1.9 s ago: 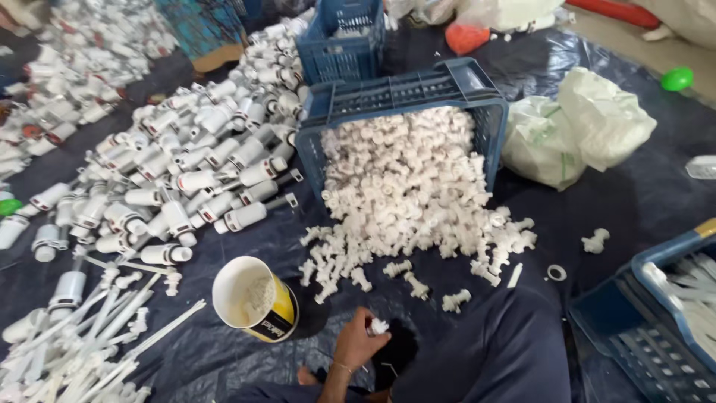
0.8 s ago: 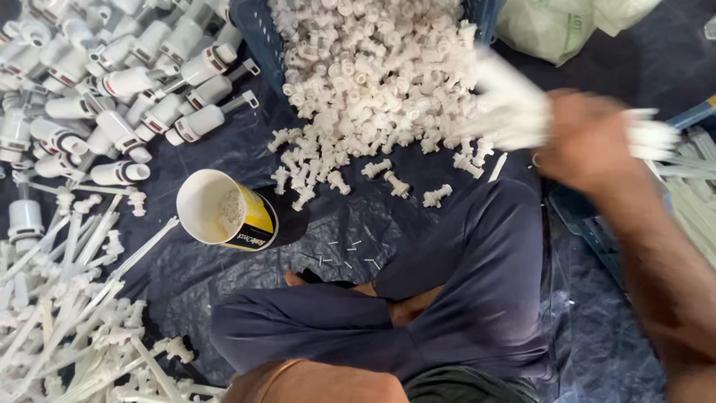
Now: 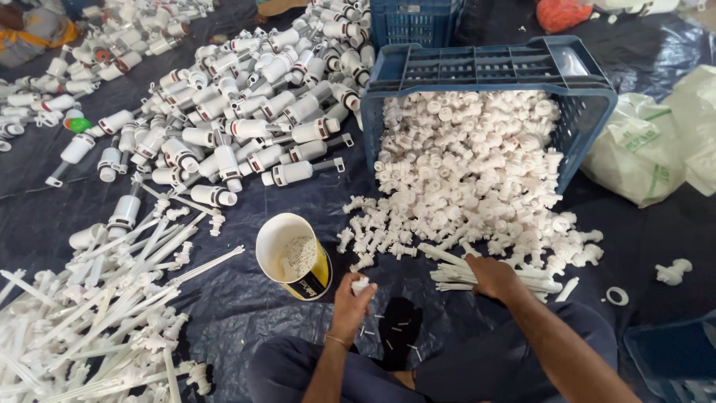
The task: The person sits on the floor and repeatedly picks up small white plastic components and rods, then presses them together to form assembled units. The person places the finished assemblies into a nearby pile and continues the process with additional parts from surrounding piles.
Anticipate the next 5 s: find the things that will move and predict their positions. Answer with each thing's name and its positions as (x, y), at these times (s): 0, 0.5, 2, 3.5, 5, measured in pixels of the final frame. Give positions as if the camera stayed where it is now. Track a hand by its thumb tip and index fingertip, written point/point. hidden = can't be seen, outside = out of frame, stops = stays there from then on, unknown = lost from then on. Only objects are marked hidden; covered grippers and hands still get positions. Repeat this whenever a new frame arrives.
white plastic valve fitting: (360, 285) (377, 296) (390, 297) (402, 306) (304, 221)
bunch of white plastic rods: (492, 276) (476, 277) (488, 276) stops
white plastic rod: hidden (441, 242) (435, 291) (439, 298) (330, 101)
left hand: (377, 286)/(370, 279) (392, 293)/(385, 290) (408, 297)/(404, 291) (412, 313)/(411, 303) (305, 208)/(290, 200)
right hand: (473, 290)/(468, 258) (472, 268)/(468, 258) (424, 296)/(419, 279) (413, 312)/(424, 297) (427, 335)/(421, 328)

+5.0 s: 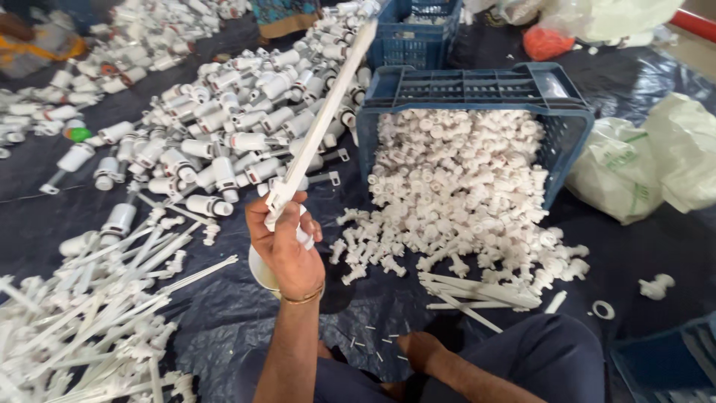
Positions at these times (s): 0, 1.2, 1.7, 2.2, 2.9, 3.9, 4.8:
white plastic valve fitting: (293, 228) (349, 309) (360, 306) (369, 303) (371, 304) (373, 317) (376, 311)
white plastic rod: (322, 121) (382, 273) (393, 274) (404, 272) (410, 272) (411, 284) (413, 276)
small white pin: hidden (432, 204) (507, 208) (630, 213) hidden (390, 314) (393, 314)
left hand: (295, 216)/(282, 209) (354, 309)/(353, 309) (366, 307)/(363, 306) (376, 305)/(374, 304) (381, 304)/(375, 303) (386, 315)/(380, 310) (390, 310)/(383, 304)
right hand: (411, 356)/(405, 349) (448, 207)/(445, 211) (458, 272)/(456, 278) (607, 210)/(641, 198) outside/(713, 223) (402, 315)/(398, 309) (441, 273)/(443, 264)

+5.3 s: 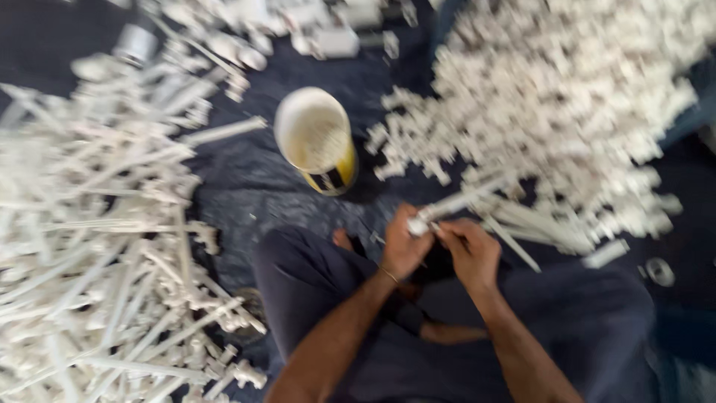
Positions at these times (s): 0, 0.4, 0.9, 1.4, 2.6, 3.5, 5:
white plastic rod: (468, 197) (467, 193) (470, 193) (468, 189) (489, 210) (495, 210) hidden
left hand: (432, 227)/(423, 216) (433, 222)/(425, 211) (435, 227)/(428, 211) (439, 234)/(434, 211) (439, 224)/(436, 212) (438, 225)/(437, 217) (374, 195)/(378, 187)

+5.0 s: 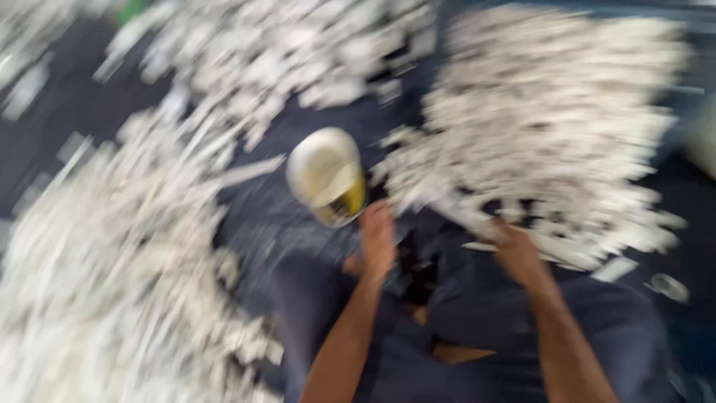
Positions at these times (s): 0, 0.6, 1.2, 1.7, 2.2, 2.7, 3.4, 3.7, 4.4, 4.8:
white plastic valve fitting: (459, 188) (459, 188) (459, 188) (459, 188) (459, 188) (465, 203) (451, 204) (428, 217) (434, 219) (440, 222)
white plastic rod: hidden hidden hidden hidden (539, 180) (541, 177) (564, 193) (484, 206) (456, 228) (465, 234)
left hand: (387, 216)/(391, 208) (450, 215)/(437, 198) (482, 170)/(469, 149) (461, 183)/(437, 179) (434, 195)/(429, 191) (455, 205)/(432, 198) (450, 203)/(433, 191) (438, 218)/(427, 207) (446, 228)/(440, 212) (450, 234)/(446, 230)
right hand: (489, 244)/(490, 226) (487, 222)/(487, 224) (533, 202)/(535, 197) (523, 220)/(517, 213) (560, 187)/(577, 168) (545, 193)/(555, 192) (541, 192)/(551, 176) (489, 213)/(489, 204) (449, 239)/(446, 221) (444, 238)/(460, 231)

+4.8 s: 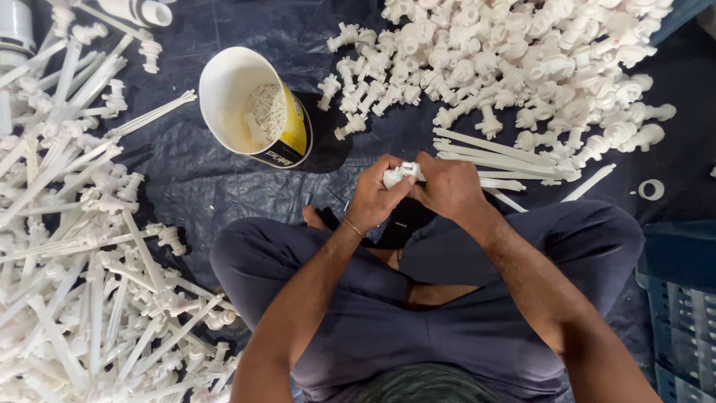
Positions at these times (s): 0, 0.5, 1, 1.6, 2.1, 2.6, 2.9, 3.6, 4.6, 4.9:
white plastic valve fitting: (395, 176) (303, 171) (311, 184) (357, 186) (352, 183) (342, 223) (339, 250) (352, 242) hidden hidden
white plastic rod: (431, 175) (411, 114) (414, 119) (431, 133) (435, 132) (436, 109) (421, 168) (420, 172) hidden hidden
left hand: (412, 179)/(408, 172) (363, 143)/(357, 137) (375, 150)/(364, 139) (395, 162)/(383, 153) (398, 162)/(387, 152) (408, 168)/(397, 143) (408, 184)/(406, 159) (412, 190)/(405, 149) (363, 148)/(349, 137) (376, 157)/(364, 147)
right hand: (406, 182)/(425, 172) (400, 188)/(400, 180) (398, 193)/(397, 186) (400, 162)/(400, 153) (399, 161)/(402, 156) (403, 155)/(410, 154) (403, 181)/(413, 153) (403, 176)/(414, 170) (441, 175)/(450, 157) (445, 140)/(434, 115)

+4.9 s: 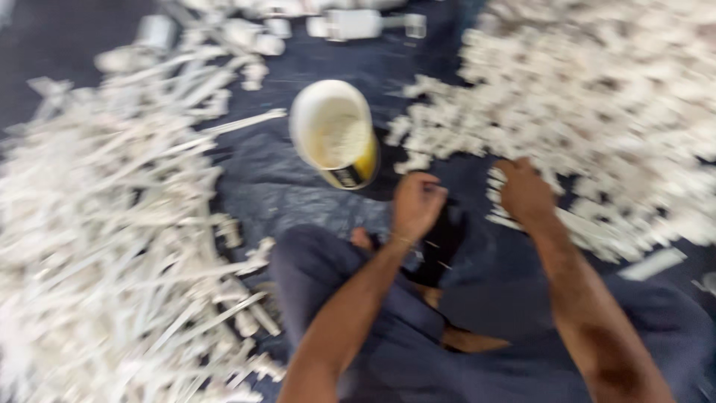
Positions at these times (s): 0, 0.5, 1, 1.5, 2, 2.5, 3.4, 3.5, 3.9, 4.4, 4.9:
white plastic valve fitting: hidden hidden (429, 190) (445, 198) (449, 197) (450, 202) (449, 206) (447, 206) (421, 179) (426, 176) (434, 190)
white plastic rod: hidden (507, 175) (482, 192) (474, 191) (474, 194) (469, 202) (475, 204) (473, 205) (482, 159) (479, 158) (496, 169)
left hand: (441, 192)/(432, 182) (461, 207)/(455, 176) (444, 190)/(432, 175) (450, 195)/(451, 190) (462, 201)/(460, 194) (463, 207)/(460, 198) (464, 213)/(463, 201) (464, 214)/(463, 204) (435, 178)/(425, 174) (438, 176)/(427, 169) (449, 193)/(439, 185)
right hand: (507, 191)/(499, 167) (486, 179)/(498, 166) (461, 195)/(475, 186) (463, 198)/(474, 189) (456, 210)/(474, 193) (454, 214)/(474, 203) (457, 217)/(478, 200) (455, 219)/(478, 201) (452, 217)/(458, 206) (442, 228)/(447, 220) (463, 188)/(461, 181)

